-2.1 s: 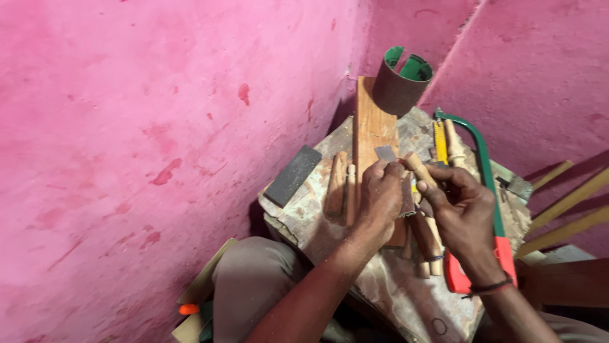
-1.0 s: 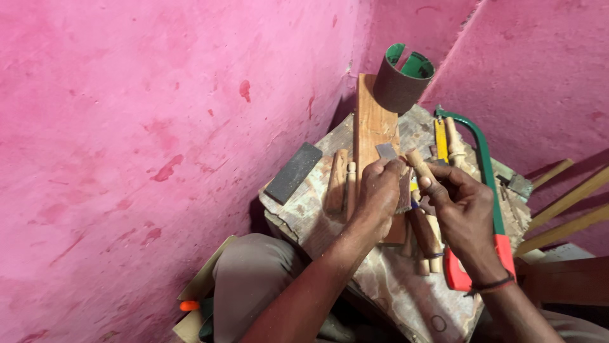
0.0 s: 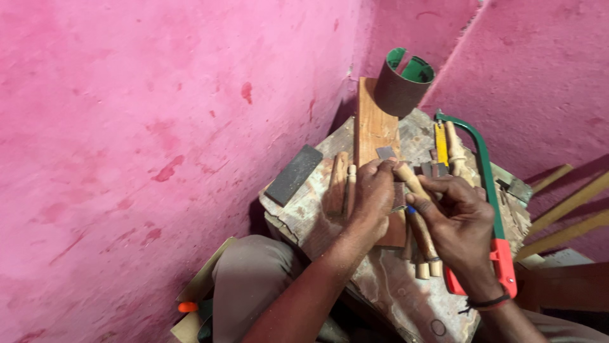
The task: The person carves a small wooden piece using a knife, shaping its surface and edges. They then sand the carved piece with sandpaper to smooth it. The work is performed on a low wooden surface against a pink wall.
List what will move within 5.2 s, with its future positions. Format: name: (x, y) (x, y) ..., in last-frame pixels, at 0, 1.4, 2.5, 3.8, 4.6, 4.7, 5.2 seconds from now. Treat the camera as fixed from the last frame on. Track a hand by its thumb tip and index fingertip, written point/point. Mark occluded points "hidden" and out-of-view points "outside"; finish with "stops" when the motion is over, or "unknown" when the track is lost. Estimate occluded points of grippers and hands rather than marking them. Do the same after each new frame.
carved wooden peg: (415, 185) (416, 188) (418, 186) (430, 179) (425, 185) (419, 191) (422, 186)
small folded brown sandpaper: (398, 193) (398, 194) (399, 194) (412, 197) (405, 195) stops
left hand: (393, 159)/(404, 162) (394, 159)/(406, 164) (394, 159)/(406, 164) (403, 162)/(413, 172) (396, 165)/(405, 170) (395, 163)/(407, 170) (393, 159)/(405, 164)

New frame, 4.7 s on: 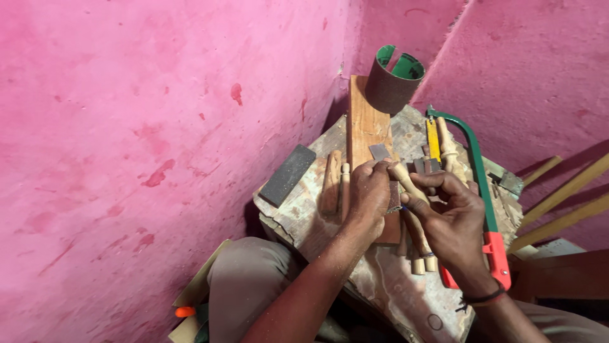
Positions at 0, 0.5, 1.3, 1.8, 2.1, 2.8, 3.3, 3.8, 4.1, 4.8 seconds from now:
carved wooden peg: (411, 188) (414, 182) (421, 177) (418, 179) (422, 175) (420, 175) (409, 188) stops

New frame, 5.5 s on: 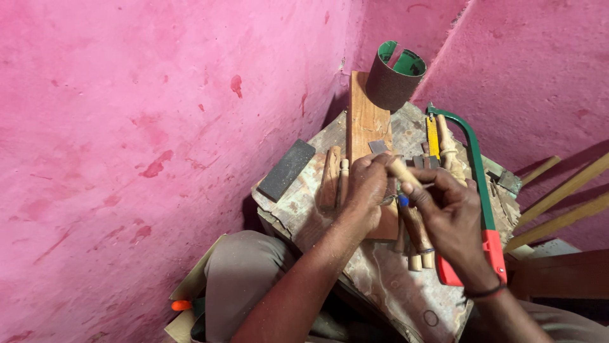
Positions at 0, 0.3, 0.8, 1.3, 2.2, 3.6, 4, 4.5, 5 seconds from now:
carved wooden peg: (408, 179) (412, 174) (405, 182) (410, 174) (432, 187) (432, 174) (442, 182) (451, 182) (450, 183)
small folded brown sandpaper: (390, 187) (394, 185) (387, 188) (392, 186) (401, 186) (406, 182) (400, 163) (392, 169) (391, 173)
left hand: (386, 156)/(395, 159) (389, 155)/(399, 161) (386, 154)/(394, 157) (388, 155)/(396, 161) (405, 160)/(417, 156) (416, 161)/(421, 151) (410, 162)/(400, 124) (395, 146)/(400, 150) (395, 153)/(396, 145)
right hand: (409, 187)/(410, 173) (410, 183)/(410, 168) (407, 186)/(406, 171) (409, 184)/(410, 172) (447, 171)/(427, 168) (436, 176)/(426, 171) (453, 170)/(438, 165) (463, 168)/(445, 159) (465, 163)/(441, 159)

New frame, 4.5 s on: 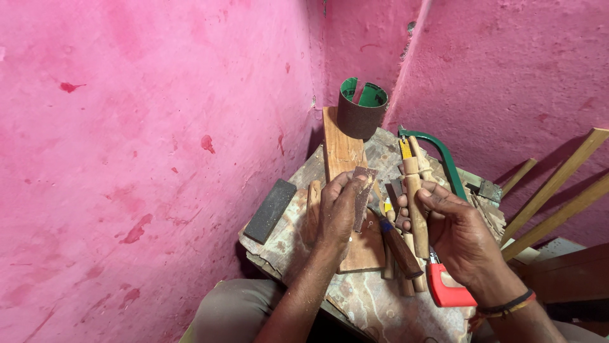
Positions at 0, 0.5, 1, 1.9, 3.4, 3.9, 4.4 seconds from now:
carved wooden peg: (417, 205) (417, 206) (403, 206) (408, 209) (386, 204) (384, 207) (379, 206)
small folded brown sandpaper: (363, 198) (363, 202) (364, 205) (357, 207) (367, 213) stops
left hand: (361, 177)/(368, 179) (363, 183)/(364, 174) (365, 179)/(365, 175) (360, 185)/(370, 183) (364, 183)/(374, 194) (362, 184)/(375, 191) (357, 182)/(369, 193)
right hand: (424, 191)/(408, 183) (426, 186)/(406, 183) (406, 200)/(397, 193) (411, 196)/(402, 189) (387, 214)/(384, 194) (383, 218)/(382, 195) (382, 218)/(378, 196)

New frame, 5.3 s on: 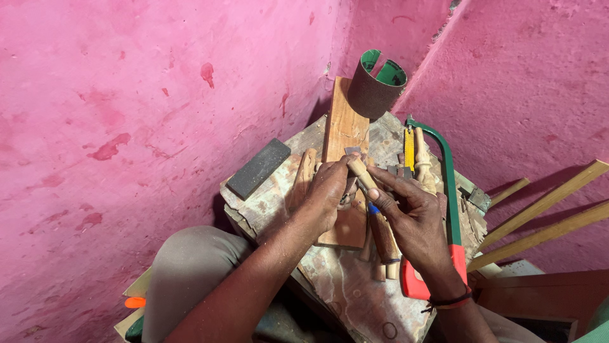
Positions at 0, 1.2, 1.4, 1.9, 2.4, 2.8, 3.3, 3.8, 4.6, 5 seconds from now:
right hand: (371, 196)/(371, 170) (370, 196)/(373, 171) (370, 196)/(373, 169) (375, 193)/(378, 166) (372, 190)/(374, 167) (372, 192)/(373, 169) (369, 193)/(370, 171) (375, 189)/(374, 167) (383, 189)/(380, 166) (377, 189)/(376, 167)

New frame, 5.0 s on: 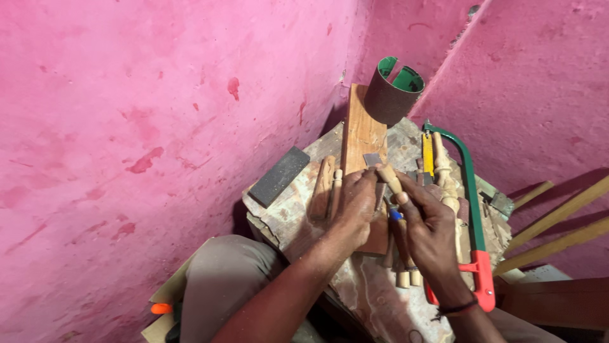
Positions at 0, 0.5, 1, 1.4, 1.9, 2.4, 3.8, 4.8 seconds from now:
small folded brown sandpaper: (380, 194) (386, 198) (391, 199) (385, 199) (382, 202) (384, 200) stops
left hand: (374, 168)/(387, 176) (379, 167)/(393, 179) (389, 166)/(401, 180) (377, 165)/(392, 176) (379, 165)/(390, 179) (376, 169)/(385, 177) (379, 168)/(391, 176) (379, 174)/(391, 181)
right hand: (401, 196)/(399, 174) (401, 192)/(399, 174) (406, 189)/(405, 171) (400, 195)/(399, 176) (404, 197)/(404, 178) (399, 195)/(401, 177) (398, 199)/(403, 186) (401, 198)/(407, 176)

